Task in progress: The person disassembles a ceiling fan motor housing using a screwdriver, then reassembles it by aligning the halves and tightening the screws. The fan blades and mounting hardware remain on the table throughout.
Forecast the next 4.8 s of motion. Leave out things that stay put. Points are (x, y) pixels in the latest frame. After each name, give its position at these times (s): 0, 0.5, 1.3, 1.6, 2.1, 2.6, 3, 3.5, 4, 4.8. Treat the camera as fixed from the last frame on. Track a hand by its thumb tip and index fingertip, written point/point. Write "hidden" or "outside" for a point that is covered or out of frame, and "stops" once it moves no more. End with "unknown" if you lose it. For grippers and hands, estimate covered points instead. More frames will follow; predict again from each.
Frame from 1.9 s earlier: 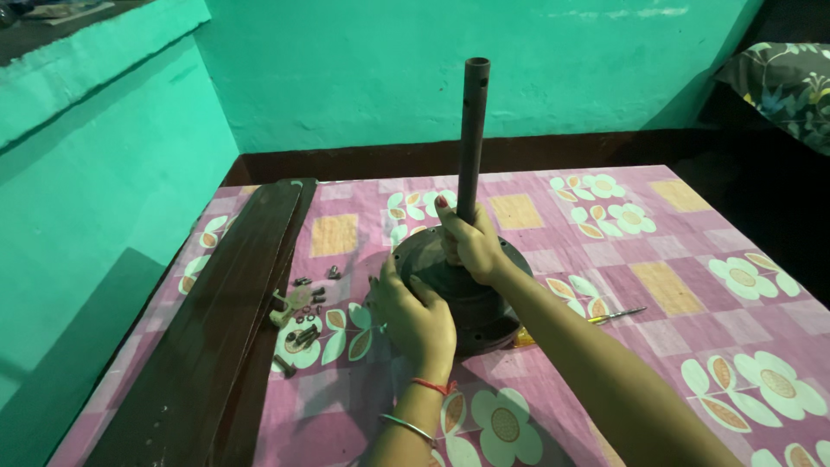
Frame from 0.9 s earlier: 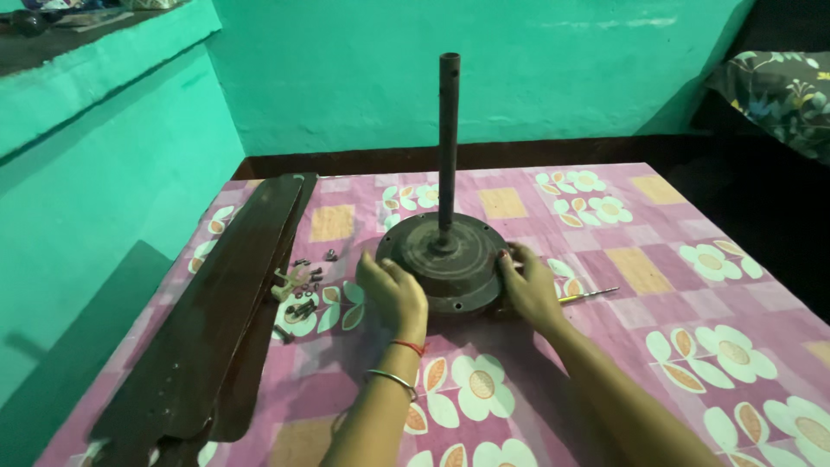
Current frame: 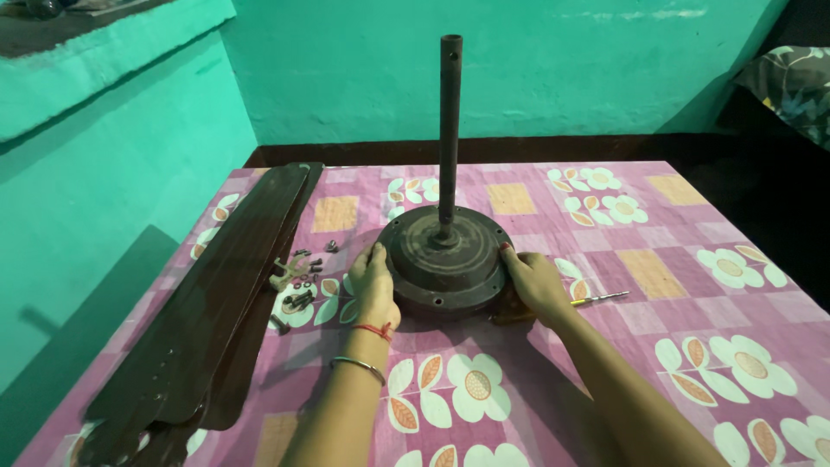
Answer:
right hand: (506, 247)/(507, 279) (504, 242)/(509, 250) (436, 201)/(442, 189) (424, 201)/(453, 196) (438, 198)/(438, 179) (440, 191)/(441, 157) (436, 189)/(449, 169) (440, 197)/(431, 167) (432, 188)/(454, 171) (428, 184)/(450, 179)

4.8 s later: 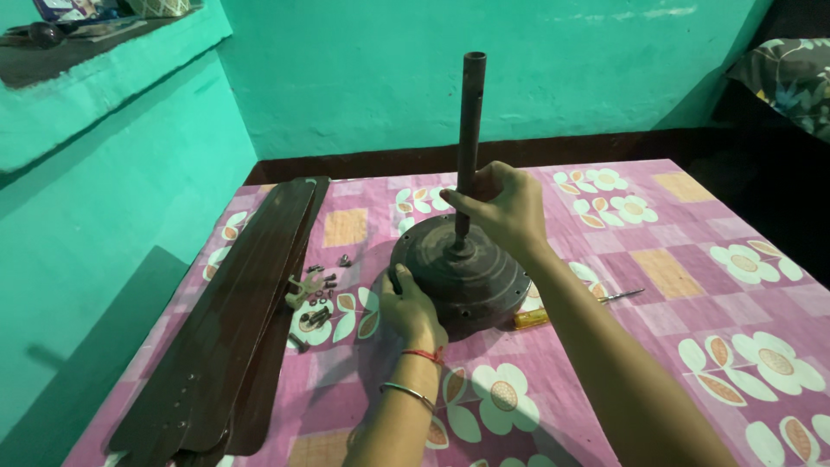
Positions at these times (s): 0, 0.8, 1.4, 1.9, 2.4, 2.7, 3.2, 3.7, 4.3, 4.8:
yellow-handled screwdriver: (542, 315) (542, 315) (542, 315) (542, 315) (542, 315) (542, 315) (542, 315) (542, 315) (574, 309) (526, 257)
left hand: (400, 264)/(406, 259) (398, 260)/(394, 259) (485, 179)/(476, 166) (482, 182)/(473, 163) (394, 251)/(382, 243) (392, 261)/(388, 259) (399, 262)/(394, 263) (399, 258)/(392, 262) (424, 252)/(418, 245) (515, 276)/(506, 251)
right hand: (448, 193)/(469, 188) (462, 246)/(461, 229) (462, 245)/(459, 233) (460, 243)/(458, 230) (500, 236)/(498, 220) (523, 248)/(523, 242) (524, 252)/(524, 252) (525, 265)/(527, 274) (554, 314)/(543, 295) (511, 252)/(507, 233)

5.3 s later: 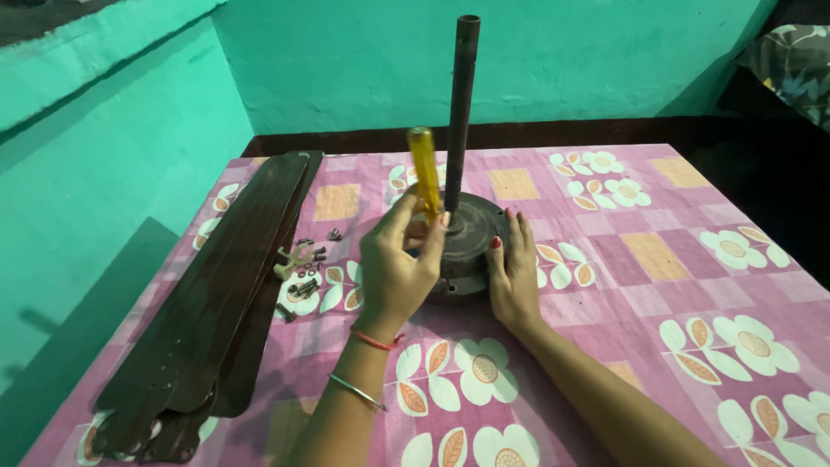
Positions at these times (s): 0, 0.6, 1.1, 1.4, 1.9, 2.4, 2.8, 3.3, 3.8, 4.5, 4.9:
yellow-handled screwdriver: (432, 205) (478, 230) (452, 228) (448, 225) (462, 250) (448, 240) (437, 233) (425, 224) (383, 288) (337, 276) (337, 276)
left hand: (444, 217)/(426, 181) (483, 245)/(471, 166) (458, 231)/(428, 162) (454, 229)/(424, 154) (447, 174)/(432, 187) (514, 148)/(501, 192) (516, 148)/(504, 198) (390, 94)/(399, 151) (358, 237)/(356, 239) (277, 250)/(271, 248) (299, 266)/(292, 267)
right hand: (494, 243)/(508, 213) (498, 243)/(520, 214) (505, 238)/(527, 217) (507, 239)/(526, 220) (469, 312)/(529, 208) (461, 307)/(535, 214) (464, 308)/(520, 215) (462, 309)/(518, 213) (472, 281)/(515, 216) (398, 284)/(393, 281) (340, 316)/(335, 307)

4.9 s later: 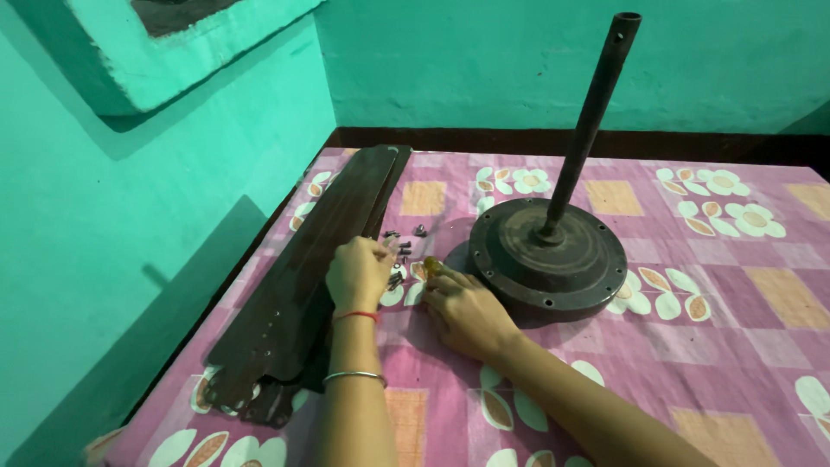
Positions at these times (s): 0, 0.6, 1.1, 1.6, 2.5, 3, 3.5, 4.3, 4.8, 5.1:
small metal washer: hidden hidden hidden hidden (484, 215) (550, 254) (544, 271) (542, 265) (548, 301) (549, 297)
left hand: (394, 254)/(387, 254) (398, 254)/(386, 254) (398, 259)/(388, 257) (402, 250)/(391, 253) (487, 219)/(488, 219) (560, 255)/(558, 254) (556, 273)/(552, 270) (555, 268)/(542, 273) (558, 322)/(553, 296) (558, 318)/(555, 296)
right hand: (433, 309)/(428, 300) (433, 312)/(425, 299) (433, 314)/(425, 298) (435, 315)/(426, 295) (525, 246)/(526, 233) (584, 280)/(583, 268) (585, 289)/(579, 267) (590, 280)/(597, 248) (606, 271)/(610, 238) (601, 272)/(606, 239)

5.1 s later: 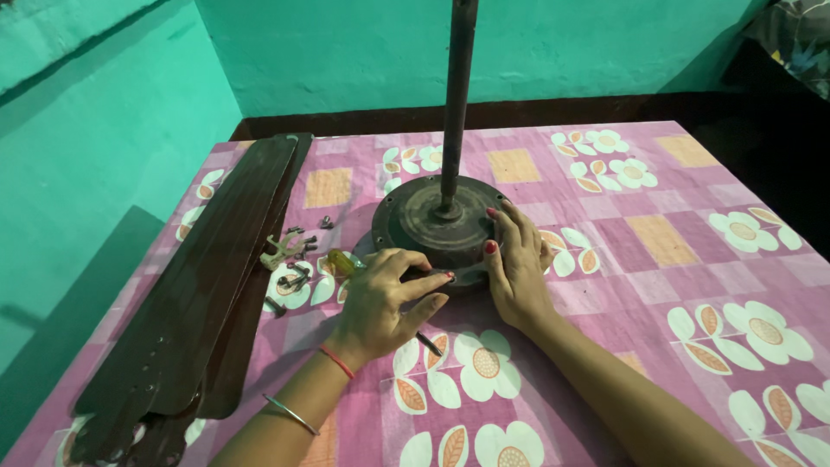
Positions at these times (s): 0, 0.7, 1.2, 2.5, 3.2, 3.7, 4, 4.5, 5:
small metal screw: hidden hidden hidden hidden (289, 238) (369, 222) (431, 255) (451, 268) (453, 268)
left hand: (446, 299)/(445, 277) (448, 297)/(446, 275) (446, 295)/(446, 272) (279, 241)/(276, 233) (281, 238)/(288, 225) (366, 233)/(369, 208) (432, 264)/(425, 245) (448, 275)/(445, 262) (449, 274)/(448, 261)
right hand: (489, 245)/(492, 211) (488, 245)/(492, 210) (487, 244)/(492, 210) (308, 271)/(294, 267) (297, 253)/(288, 235) (380, 226)/(382, 213) (482, 222)/(481, 211) (487, 240)/(492, 214) (486, 240)/(489, 214)

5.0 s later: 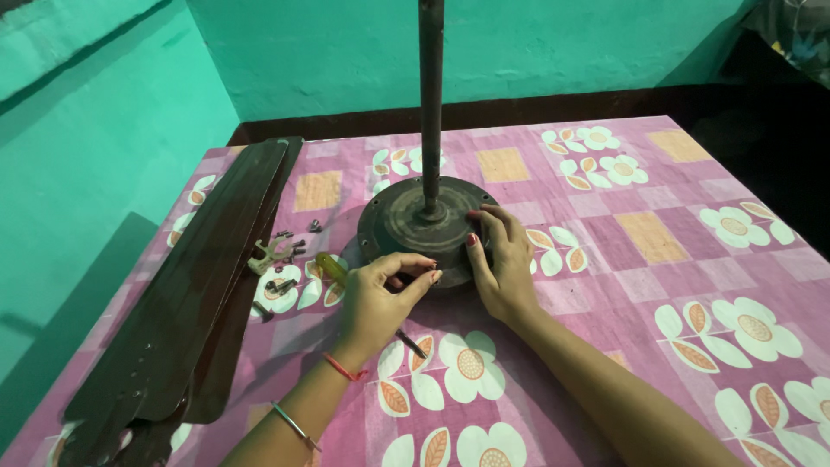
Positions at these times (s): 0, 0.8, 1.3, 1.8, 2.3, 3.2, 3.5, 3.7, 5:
yellow-handled screwdriver: (361, 297) (361, 297) (361, 297) (361, 297) (364, 296) (326, 269) (335, 188) (391, 161) (423, 183)
left hand: (433, 275)/(432, 262) (436, 280)/(432, 264) (437, 281)/(434, 266) (414, 258)/(411, 247) (352, 274)/(333, 256) (322, 239)/(291, 203) (338, 156)/(267, 84) (403, 129)/(334, 30) (443, 159)/(407, 67)
right hand: (471, 239)/(475, 213) (471, 240)/(473, 213) (470, 241)/(474, 213) (473, 240)/(474, 213) (474, 241)/(480, 212) (434, 288)/(434, 267) stops

